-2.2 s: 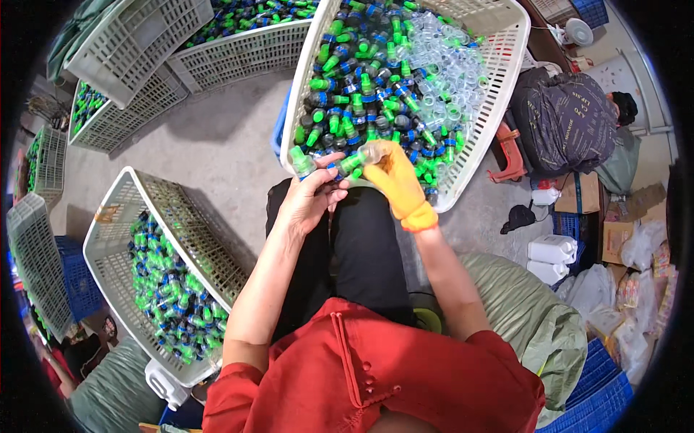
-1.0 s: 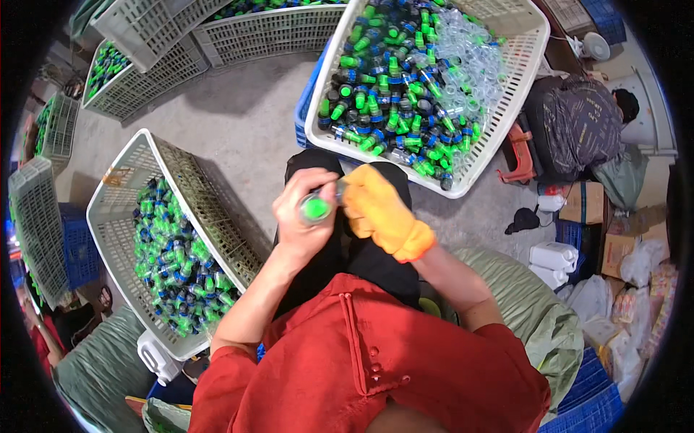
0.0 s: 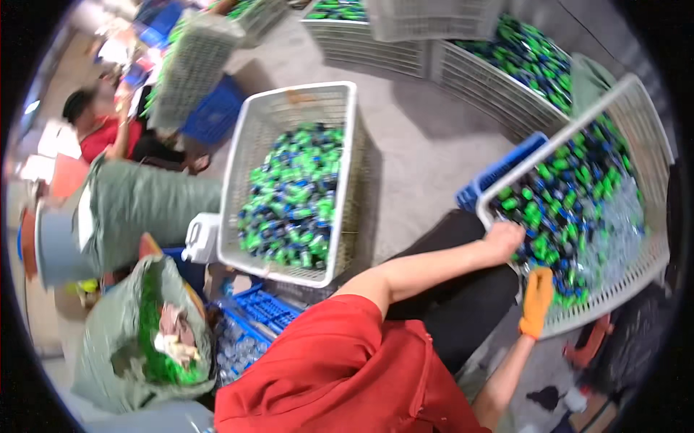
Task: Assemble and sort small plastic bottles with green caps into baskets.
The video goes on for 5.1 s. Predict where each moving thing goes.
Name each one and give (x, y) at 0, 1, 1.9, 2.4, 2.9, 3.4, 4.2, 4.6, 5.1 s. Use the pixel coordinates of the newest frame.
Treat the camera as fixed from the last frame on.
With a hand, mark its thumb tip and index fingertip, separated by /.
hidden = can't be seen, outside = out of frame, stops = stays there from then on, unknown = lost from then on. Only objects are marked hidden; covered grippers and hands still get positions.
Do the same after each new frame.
small green-capped bottle: hidden (479, 287) (474, 304) (445, 311) (385, 221) hidden hidden hidden hidden
small green-capped bottle: hidden hidden hidden hidden hidden hidden (517, 276) (487, 294) (514, 277)
clear plastic cap: hidden hidden hidden hidden hidden hidden (525, 279) (491, 299) (517, 283)
left hand: (510, 244)/(513, 237) (465, 295)/(476, 272) (462, 302)/(469, 282) (435, 326)/(456, 301) (376, 222)/(379, 209) (485, 215)/(487, 216) (507, 286)/(518, 267) (478, 288)/(490, 273) (503, 265)/(514, 258)
right hand: (532, 275)/(534, 272) (500, 293)/(498, 289) (466, 318)/(477, 295) (435, 325)/(447, 306) (452, 264)/(468, 239) (582, 251)/(591, 244) (526, 285)/(532, 277) (481, 304)/(500, 291) (503, 285)/(521, 269)

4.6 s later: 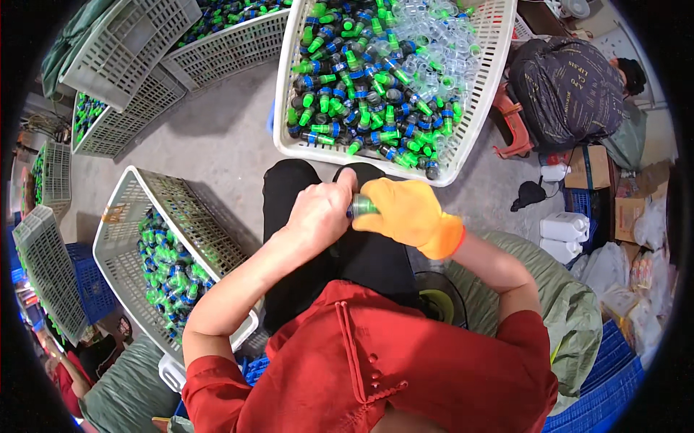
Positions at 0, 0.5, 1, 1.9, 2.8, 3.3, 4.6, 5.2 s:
small green-capped bottle: (359, 206) (371, 168) (362, 122) (296, 183) (168, 261) hidden hidden hidden
small green-capped bottle: hidden hidden hidden hidden hidden hidden (364, 155) (324, 100)
clear plastic cap: (368, 206) (379, 169) (369, 122) (293, 177) (169, 254) hidden hidden hidden
left hand: (349, 208)/(344, 187) (353, 168)/(357, 154) (349, 121)/(352, 107) (323, 169)/(320, 167) (180, 260)/(166, 252) (381, 69)/(391, 57) (356, 157)/(358, 143) (316, 107)/(316, 90)
right hand: (363, 219)/(367, 193) (365, 185)/(370, 157) (417, 66)/(426, 57) (343, 202)/(352, 169) (404, 114)/(402, 95) (436, 109)/(437, 92) (363, 172)/(369, 147) (389, 67)/(388, 54)

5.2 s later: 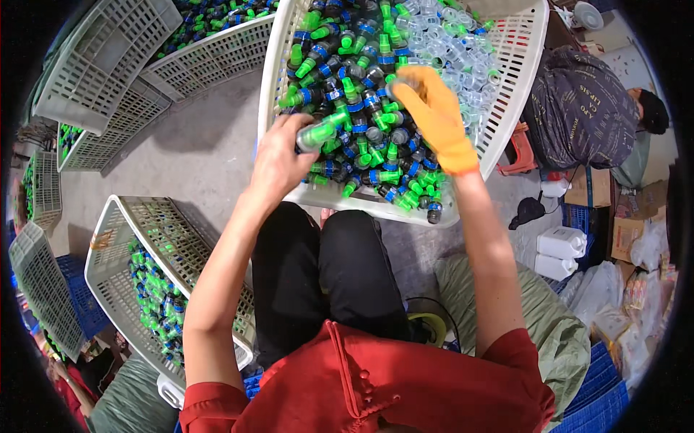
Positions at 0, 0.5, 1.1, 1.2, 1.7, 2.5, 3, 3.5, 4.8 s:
small green-capped bottle: (314, 135) (280, 191) (260, 263) (241, 278) hidden hidden hidden hidden hidden
small green-capped bottle: hidden (338, 216) (311, 261) (288, 272) hidden hidden hidden hidden hidden
small green-capped bottle: hidden hidden hidden hidden hidden (350, 203) (339, 256) (271, 286) hidden
clear plastic cap: (397, 88) (353, 218) (323, 263) (300, 274) hidden hidden hidden hidden hidden
left hand: (305, 144)/(305, 124) (321, 207)/(330, 195) (290, 252)/(289, 245) (266, 265)/(263, 257) (295, 154)/(281, 149) (331, 186)/(341, 182) (322, 245)/(320, 239) (242, 271)/(247, 273) (348, 237)/(343, 212)
right hand: (393, 98)/(393, 81) (360, 217)/(357, 198) (303, 276)/(305, 245) (286, 293)/(282, 258) (417, 120)/(430, 114) (370, 214)/(376, 197) (335, 258)/(341, 228) (300, 295)/(289, 269) (378, 222)/(370, 196)

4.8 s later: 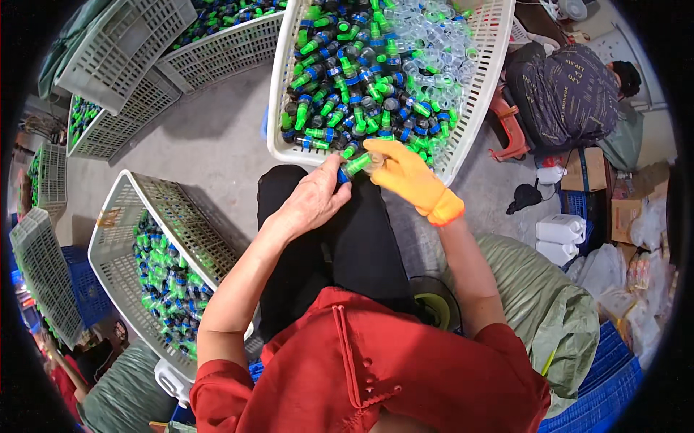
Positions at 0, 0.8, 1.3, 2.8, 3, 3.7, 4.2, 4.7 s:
small green-capped bottle: (351, 168) (340, 211) (330, 105) (279, 182) (268, 231) hidden hidden hidden
small green-capped bottle: hidden hidden hidden (316, 194) (299, 216) hidden hidden hidden
small green-capped bottle: hidden hidden hidden hidden hidden (341, 155) (346, 165) (335, 195)
clear plastic cap: (374, 161) (351, 212) (334, 105) (278, 174) (268, 231) hidden hidden hidden
clear plastic cap: hidden hidden hidden hidden hidden (382, 150) (355, 167) hidden
left hand: (348, 187)/(343, 164) (342, 208)/(332, 188) (312, 100)/(313, 95) (305, 177)/(308, 175) (284, 204)/(281, 201) (331, 142)/(335, 131) (337, 143)/(336, 154) (330, 177)/(329, 181)
right hand: (375, 168)/(367, 148) (341, 216)/(337, 195) (399, 92)/(407, 80) (312, 202)/(310, 163) (301, 215)/(282, 200) (385, 161)/(388, 144) (355, 179)/(359, 153) (338, 210)/(346, 181)

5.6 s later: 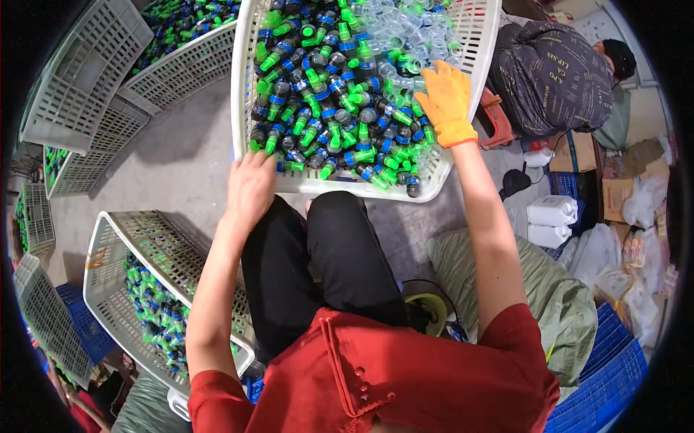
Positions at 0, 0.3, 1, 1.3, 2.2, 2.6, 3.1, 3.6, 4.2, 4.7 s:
small green-capped bottle: hidden hidden (321, 239) (329, 240) (302, 127) (259, 158) (277, 223) (274, 260) (156, 319) hidden
small green-capped bottle: hidden hidden hidden hidden hidden (305, 169) (318, 218) (316, 254) (185, 299) hidden
clear plastic cap: hidden (428, 89) (330, 239) (339, 239) (307, 124) (255, 152) (276, 220) (270, 256) (153, 319) hidden
clear plastic cap: hidden hidden hidden hidden hidden (338, 171) (338, 234) (316, 288) (337, 266) (355, 246)
left hand: (266, 173)/(270, 163) (275, 162)/(278, 158) (318, 238)/(310, 221) (312, 234)/(306, 224) (296, 133)/(293, 114) (292, 154)/(293, 147) (296, 200)/(293, 193) (295, 237)/(291, 234) (171, 302)/(169, 298) (317, 137)/(298, 129)
right hand: (420, 88)/(424, 71) (419, 92)/(425, 77) (336, 251)/(328, 228) (326, 264)/(328, 231) (408, 70)/(404, 51) (351, 177)/(341, 148) (314, 220)/(307, 188) (311, 267)/(313, 244) (306, 291)/(289, 282) (345, 251)/(337, 223)

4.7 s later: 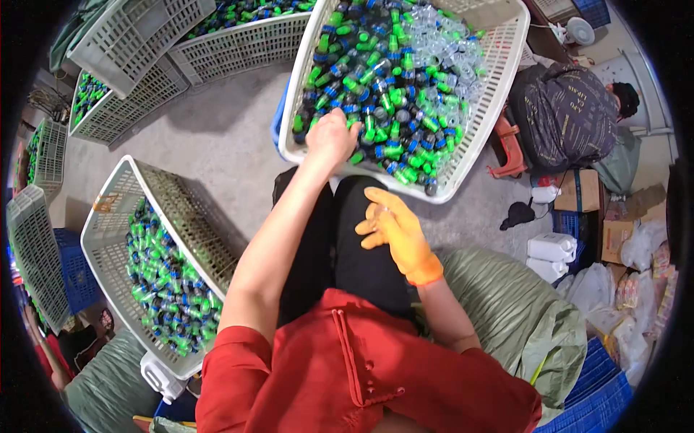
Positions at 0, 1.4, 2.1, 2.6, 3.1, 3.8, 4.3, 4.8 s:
small green-capped bottle: hidden hidden (242, 192) (242, 192) (242, 192) (242, 192) (242, 192) (248, 177)
small green-capped bottle: hidden hidden hidden (360, 181) (319, 209) (226, 223) (224, 224) hidden
left hand: (355, 127)/(339, 118) (309, 211)/(307, 217) (339, 127)/(341, 109) (345, 155)/(345, 167) (309, 182)/(307, 191) (211, 206)/(211, 222) (208, 211)/(213, 216) (246, 185)/(243, 184)
right hand: (369, 223)/(365, 199) (329, 229)/(321, 221) (345, 162)/(349, 147) (363, 201)/(370, 176) (324, 216)/(334, 192) (217, 216)/(230, 208) (237, 216)/(231, 219) (337, 186)/(331, 164)

